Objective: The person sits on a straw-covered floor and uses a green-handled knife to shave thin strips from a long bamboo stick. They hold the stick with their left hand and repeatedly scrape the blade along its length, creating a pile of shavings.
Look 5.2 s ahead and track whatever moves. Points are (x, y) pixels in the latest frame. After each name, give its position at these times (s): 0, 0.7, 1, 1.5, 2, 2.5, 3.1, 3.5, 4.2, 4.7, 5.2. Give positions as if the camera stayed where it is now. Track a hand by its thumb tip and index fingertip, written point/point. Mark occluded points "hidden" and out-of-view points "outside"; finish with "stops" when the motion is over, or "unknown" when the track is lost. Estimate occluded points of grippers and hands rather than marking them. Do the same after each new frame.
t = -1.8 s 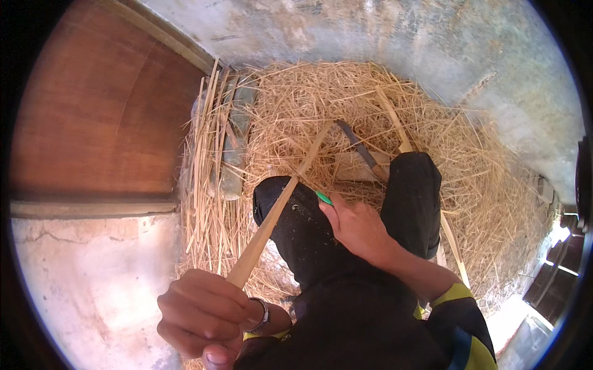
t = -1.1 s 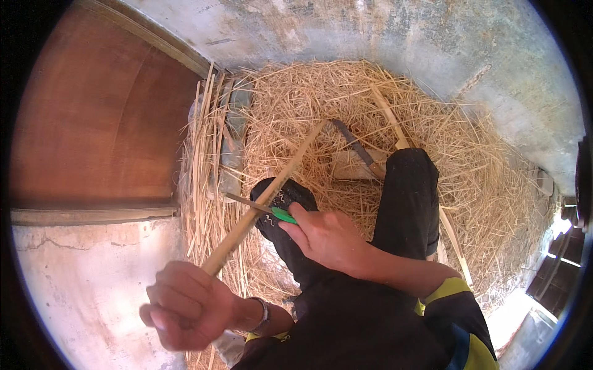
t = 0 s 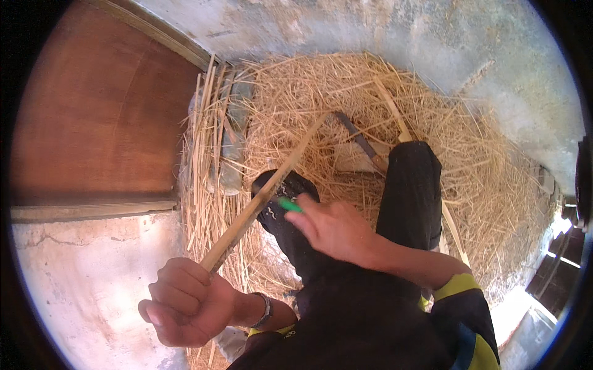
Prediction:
long bamboo stick: (264, 195) (246, 202) (250, 204) (255, 201) (260, 202) (257, 199) (262, 203) (264, 198) (267, 197) (265, 199) (263, 196)
green-handled knife: (282, 203) (256, 228) (258, 218) (273, 208) (276, 213) (276, 204) (277, 209) (294, 189) (303, 182) (288, 190) (285, 191)
left hand: (148, 312)/(178, 317) (138, 295)/(165, 305) (144, 300)/(171, 310) (175, 321)/(177, 317) (185, 334)/(184, 319) (177, 319)/(179, 315) (180, 324)/(183, 319) (179, 322)/(182, 313) (178, 324)/(187, 317) (182, 331)/(186, 322) (178, 323)/(183, 318)
right hand: (294, 219)/(308, 211) (274, 244)/(286, 232) (272, 236)/(288, 225) (285, 226)/(300, 215) (286, 231)/(299, 220) (287, 224)/(301, 215) (291, 221)/(307, 212) (304, 204)/(318, 197) (308, 200)/(322, 194) (292, 206)/(306, 200) (293, 206)/(306, 200)

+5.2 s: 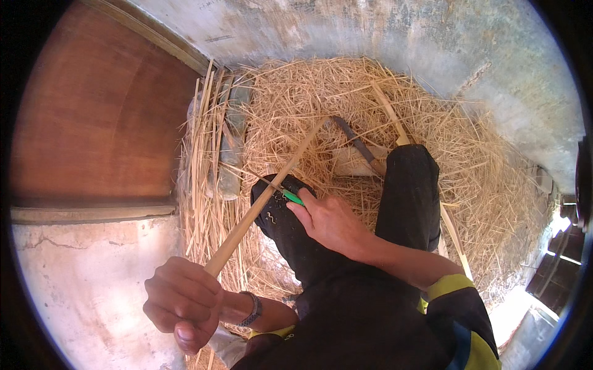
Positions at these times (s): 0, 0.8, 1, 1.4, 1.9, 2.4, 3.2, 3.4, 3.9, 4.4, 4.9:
green-handled knife: (284, 193) (276, 190) (295, 176) (277, 189) (312, 168) (329, 161) (293, 194) (287, 197) (311, 178) (295, 188) (290, 211)
left hand: (180, 328)/(184, 322) (157, 310)/(171, 310) (156, 305)/(173, 308) (151, 302)/(169, 307) (163, 316)/(179, 317) (169, 325)/(180, 320) (239, 349)/(202, 332) (216, 338)/(197, 326) (220, 348)/(202, 327) (216, 352)/(204, 331) (201, 343)/(206, 331)
right hand: (293, 208)/(306, 202) (286, 201)/(301, 196) (299, 185)/(312, 183) (286, 200)/(300, 194) (314, 176)/(328, 172) (336, 171)/(340, 172) (305, 204)/(316, 207) (299, 201)/(311, 203) (316, 184)/(323, 187) (303, 194)/(312, 196) (299, 219)/(307, 219)

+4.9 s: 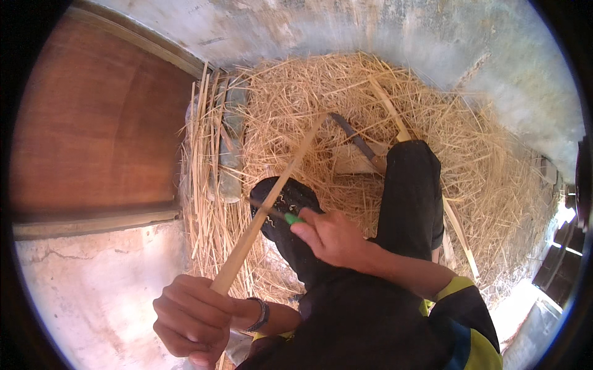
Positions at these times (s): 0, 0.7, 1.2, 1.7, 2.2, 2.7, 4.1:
green-handled knife: (286, 217) (286, 201) (308, 168) (300, 176) (289, 191) (280, 199) (311, 165)
left hand: (197, 354)/(204, 341) (176, 352)/(201, 344) (169, 345)/(194, 339) (148, 328)/(185, 332) (144, 323)/(182, 330) (144, 321)/(184, 334) (147, 319)/(178, 326)
right hand: (295, 226)/(305, 224) (292, 209)/(305, 212) (315, 175)/(324, 180) (309, 182)/(314, 190) (294, 200)/(303, 203) (290, 205)/(304, 205) (314, 172)/(333, 171)

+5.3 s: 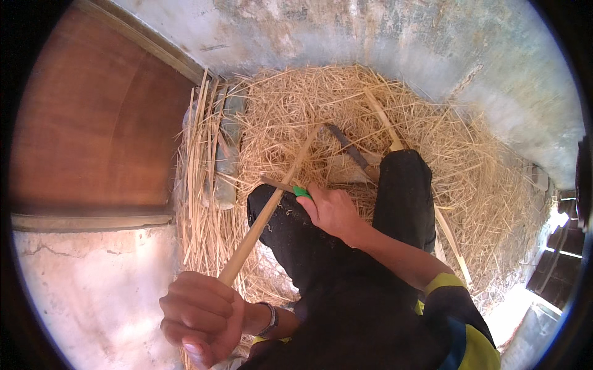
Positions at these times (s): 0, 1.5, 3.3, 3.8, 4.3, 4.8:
green-handled knife: (295, 190) (278, 224) (281, 272) (271, 252) (275, 248) (258, 267)
left hand: (180, 342)/(208, 338) (194, 350)/(211, 338) (174, 337)/(216, 337) (157, 320)/(203, 333) (161, 324)/(207, 332) (149, 312)/(196, 324)
right hand: (301, 198)/(313, 194) (295, 225)/(308, 227) (291, 280)/(303, 273) (275, 273)/(297, 264) (276, 265)/(300, 257) (275, 261)/(297, 254)

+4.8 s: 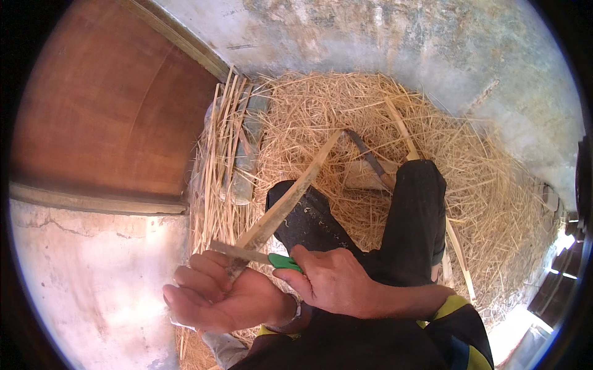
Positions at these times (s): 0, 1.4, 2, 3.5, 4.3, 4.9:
long bamboo stick: (290, 200) (292, 210) (283, 204) (287, 198) (283, 193) (273, 142)
green-handled knife: (271, 260) (273, 235) (282, 241) (343, 193) (313, 193) (347, 148)
left hand: (162, 288)/(207, 305) (178, 313)/(226, 320) (160, 292)/(206, 308) (161, 316)/(206, 323) (199, 303)/(215, 307) (157, 246)/(192, 271)
right hand: (288, 255)/(309, 251) (283, 255)/(308, 252) (297, 256)/(310, 252) (329, 205)/(342, 208) (322, 213)/(333, 211) (354, 162)/(355, 178)

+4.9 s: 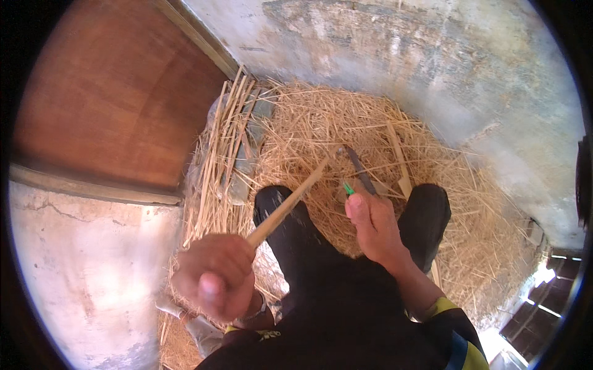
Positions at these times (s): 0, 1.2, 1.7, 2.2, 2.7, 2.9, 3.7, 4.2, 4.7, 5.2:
long bamboo stick: (292, 200) (301, 220) (292, 219) (302, 229) (306, 223) (301, 223) (296, 228) (301, 227) (296, 225) hidden
green-handled knife: (347, 187) (304, 229) (316, 217) (311, 222) (299, 238) (304, 228) (303, 229) (296, 233) (316, 209) (332, 188)
left hand: (205, 282)/(222, 291) (226, 317)/(236, 317) (200, 316)/(227, 320) (199, 314)/(239, 318) (193, 314)/(230, 319) (193, 315)/(231, 318) (189, 315)/(226, 317) stops
right hand: (351, 202)/(349, 211) (312, 239)/(324, 237) (306, 238)/(315, 232) (311, 236)/(321, 233) (310, 241)/(319, 235) (308, 241)/(319, 235) (302, 239)/(317, 235) (305, 241)/(319, 236) (318, 221)/(328, 218) (328, 202)/(338, 199)

